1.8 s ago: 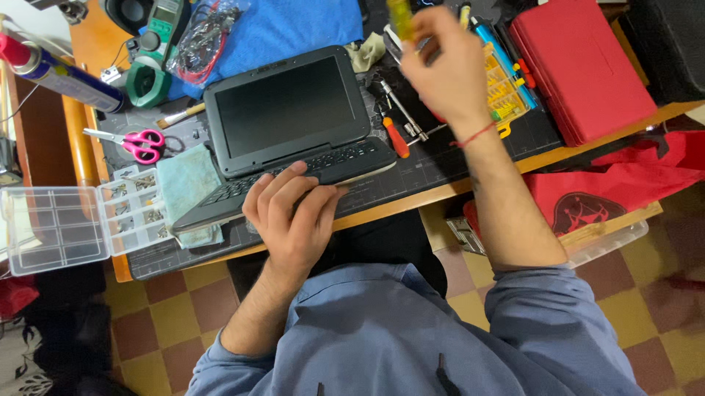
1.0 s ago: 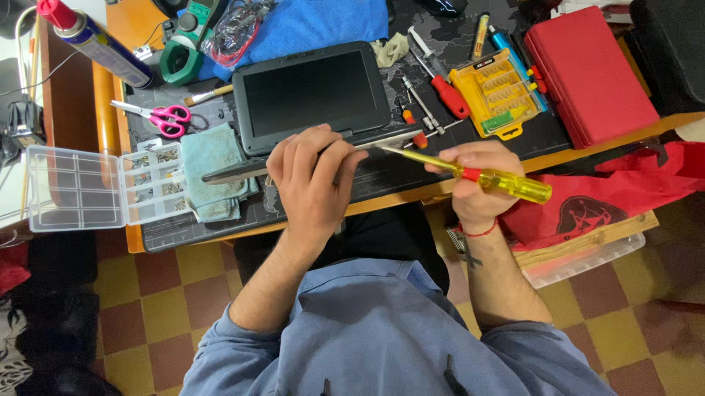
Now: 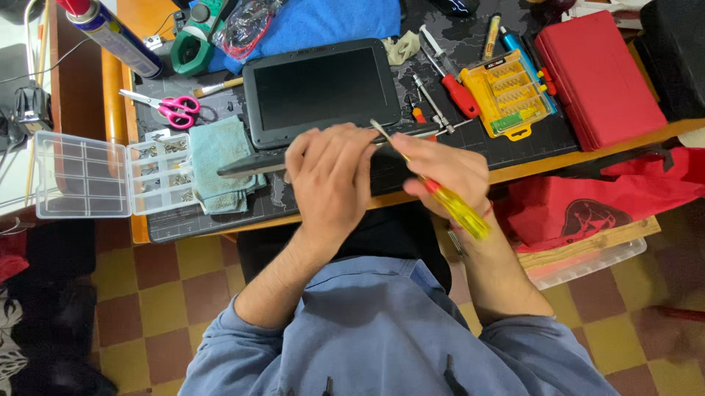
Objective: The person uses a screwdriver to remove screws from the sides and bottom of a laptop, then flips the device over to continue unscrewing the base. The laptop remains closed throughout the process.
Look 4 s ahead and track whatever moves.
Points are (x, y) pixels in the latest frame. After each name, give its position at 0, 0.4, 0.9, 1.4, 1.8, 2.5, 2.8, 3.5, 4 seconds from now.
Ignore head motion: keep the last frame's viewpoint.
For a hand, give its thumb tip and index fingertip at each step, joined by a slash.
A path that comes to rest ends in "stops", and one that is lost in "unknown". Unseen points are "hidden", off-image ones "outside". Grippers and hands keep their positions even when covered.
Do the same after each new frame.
small black and grey laptop: (323, 114) (320, 114) (319, 114) (311, 119) (305, 121) stops
yellow-handled screwdriver with red collar: (432, 186) (484, 171) (452, 188) (451, 167) (430, 172) (396, 208) (399, 189) (348, 72) (342, 67)
left hand: (373, 143)/(375, 131) (361, 147)/(373, 148) (361, 144)/(361, 137) (297, 150)/(300, 145) (313, 147)/(299, 141) (320, 140)/(298, 148) (319, 141)/(297, 151) (324, 145)/(300, 158) (324, 145)/(299, 158)
right hand: (394, 185)/(402, 164) (437, 167)/(460, 150) (391, 184)/(412, 161) (395, 169)/(410, 151) (378, 184)/(393, 162) (339, 187)/(357, 177) (343, 181)/(358, 171) (323, 109)/(340, 112) (319, 106)/(339, 107)

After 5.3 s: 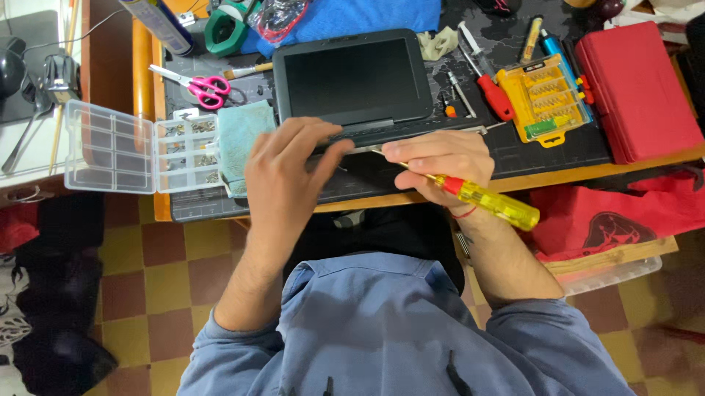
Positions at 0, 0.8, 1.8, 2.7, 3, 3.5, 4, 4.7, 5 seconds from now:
small black and grey laptop: (355, 108) (329, 116) (336, 129) (338, 124) (341, 121) (339, 122) (340, 119) stops
yellow-handled screwdriver with red collar: (453, 186) (412, 187) (407, 168) (440, 191) (404, 223) (428, 187) (435, 137) (431, 180) (410, 213)
left hand: (349, 142)/(340, 133) (306, 144)/(306, 130) (311, 143)/(309, 132) (335, 154)/(314, 135) (336, 147)/(310, 132) (340, 144)/(318, 140) (345, 143)/(315, 130) (346, 139)/(312, 130) (344, 136)/(311, 129)
right hand: (390, 180)/(407, 169) (355, 185)/(372, 174) (341, 168)/(365, 162) (385, 192)/(399, 175) (364, 191)/(371, 190) (364, 185)/(385, 170) (373, 140)/(394, 137) (371, 178)/(390, 163) (365, 189)/(378, 183)

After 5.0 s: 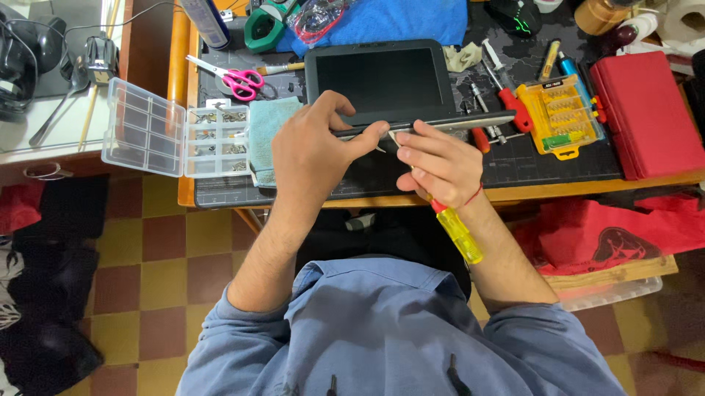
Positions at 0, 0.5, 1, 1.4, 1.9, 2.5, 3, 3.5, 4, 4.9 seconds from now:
small black and grey laptop: (382, 107) (382, 107) (381, 109) (377, 112) (370, 113) (367, 115) (367, 116) (366, 110) stops
yellow-handled screwdriver with red collar: (439, 205) (485, 170) (473, 148) (443, 82) (442, 66) (428, 69) (451, 76) (472, 143) (469, 89) (408, 166)
left hand: (382, 127)/(350, 118) (383, 128)/(348, 122) (384, 132)/(349, 125) (385, 143)/(349, 139) (351, 159)/(336, 138) (352, 164)/(340, 131) (334, 162)/(316, 137) (317, 135)/(325, 121) (314, 129)/(324, 117) (307, 128)/(329, 113)
right hand: (395, 180)/(411, 174) (433, 167)/(443, 147) (408, 140)/(426, 136) (402, 107)/(418, 107) (405, 98)/(420, 95) (397, 104)/(409, 107) (412, 102)/(421, 106) (412, 139)/(433, 133) (429, 77)/(426, 93) (356, 162)/(362, 151)

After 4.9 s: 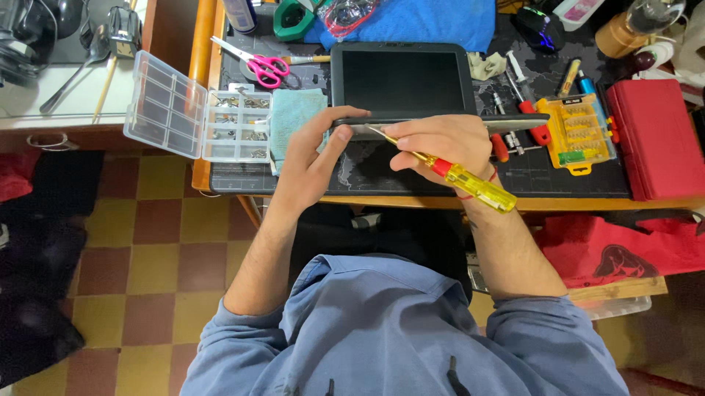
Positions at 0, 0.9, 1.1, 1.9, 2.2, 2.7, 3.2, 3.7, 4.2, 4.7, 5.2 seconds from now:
small black and grey laptop: (403, 103) (395, 106) (395, 107) (395, 106) (394, 105) (374, 98) (390, 95) (392, 100) (385, 93) (351, 101) (374, 129)
yellow-handled screwdriver with red collar: (442, 167) (431, 168) (426, 181) (407, 195) (404, 193) (428, 102) (421, 164) (393, 198) (418, 132) (402, 66) (361, 51)
left hand: (343, 121)/(365, 108) (332, 121)/(367, 121) (331, 119)/(365, 120) (328, 115)/(361, 121) (327, 113)/(362, 119) (330, 116)/(357, 124) (328, 111)/(363, 115) (329, 114)/(362, 119) (329, 114)/(361, 118) (332, 122)/(360, 129) (333, 128)/(355, 138)
right hand: (389, 159)/(396, 149) (373, 161)/(381, 147) (369, 161)/(377, 154) (364, 166)/(369, 161) (361, 164)/(367, 159) (372, 109)/(373, 114) (365, 145)/(376, 137) (357, 164)/(362, 165) (364, 127)/(378, 129) (361, 94)/(374, 102) (338, 97)/(352, 116)

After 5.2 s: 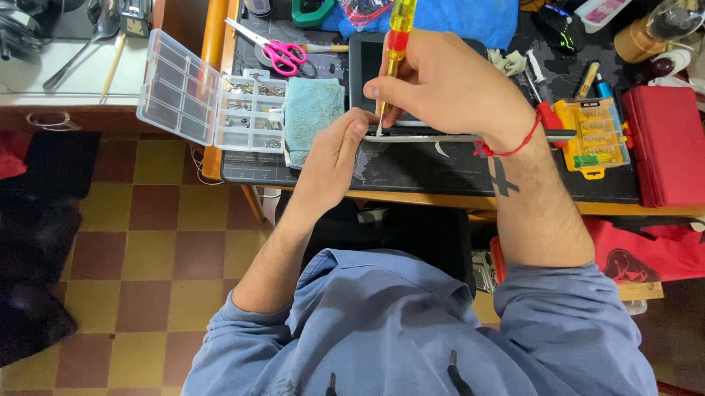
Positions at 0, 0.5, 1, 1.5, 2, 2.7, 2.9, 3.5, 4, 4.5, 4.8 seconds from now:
small black and grey laptop: (403, 124) (378, 89) (402, 128) (378, 92) (414, 100) (461, 97) (476, 96) (464, 101) (474, 91) (456, 93) (434, 80)
yellow-handled screwdriver with red collar: (398, 42) (420, 67) (388, 42) (423, 69) (501, 114) (588, 154) (611, 161) (546, 152) (565, 139) (543, 104) (490, 99)
left hand: (362, 121)/(380, 132) (363, 123)/(383, 131) (362, 123)/(370, 143) (364, 119)/(383, 125) (362, 112)/(391, 115) (375, 114)/(401, 93) (391, 109)/(400, 82) (366, 105)/(383, 92) (319, 105)/(318, 95) (339, 100)/(346, 90) (338, 75)/(351, 66)
right hand: (369, 88)/(381, 110) (379, 101)/(393, 105) (363, 85)/(380, 93) (386, 93)/(386, 106) (434, 117)/(444, 116) (522, 137)/(518, 116) (563, 148)/(546, 126) (507, 137)/(511, 123) (520, 125)/(515, 104) (496, 80)/(500, 51) (449, 79)/(457, 47)

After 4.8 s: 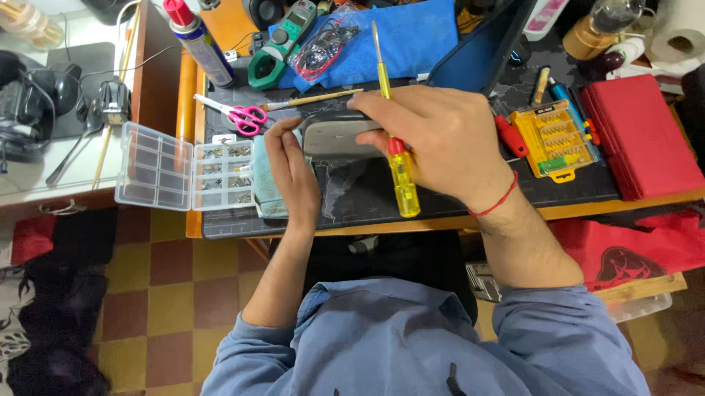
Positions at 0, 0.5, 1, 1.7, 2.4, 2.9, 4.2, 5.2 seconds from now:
small black and grey laptop: (361, 128) (370, 138) (407, 146) (419, 160) (420, 155) (419, 154) (391, 142) (396, 130)
yellow-handled screwdriver with red collar: (397, 145) (435, 156) (494, 167) (462, 187) (467, 179) (475, 153) (480, 151) (492, 147)
left hand: (284, 134)/(296, 122) (299, 147)/(303, 119) (314, 162)/(314, 142) (320, 173)/(318, 164) (317, 178)/(311, 166) (312, 171)/(301, 162) (330, 177)/(335, 143) (365, 149)/(360, 134)
right hand: (353, 135)/(358, 106) (394, 158)/(374, 107) (467, 173)/(431, 132) (421, 185)/(434, 143) (423, 183)/(447, 136) (403, 183)/(471, 106) (447, 153)/(453, 111) (460, 150)/(461, 103)

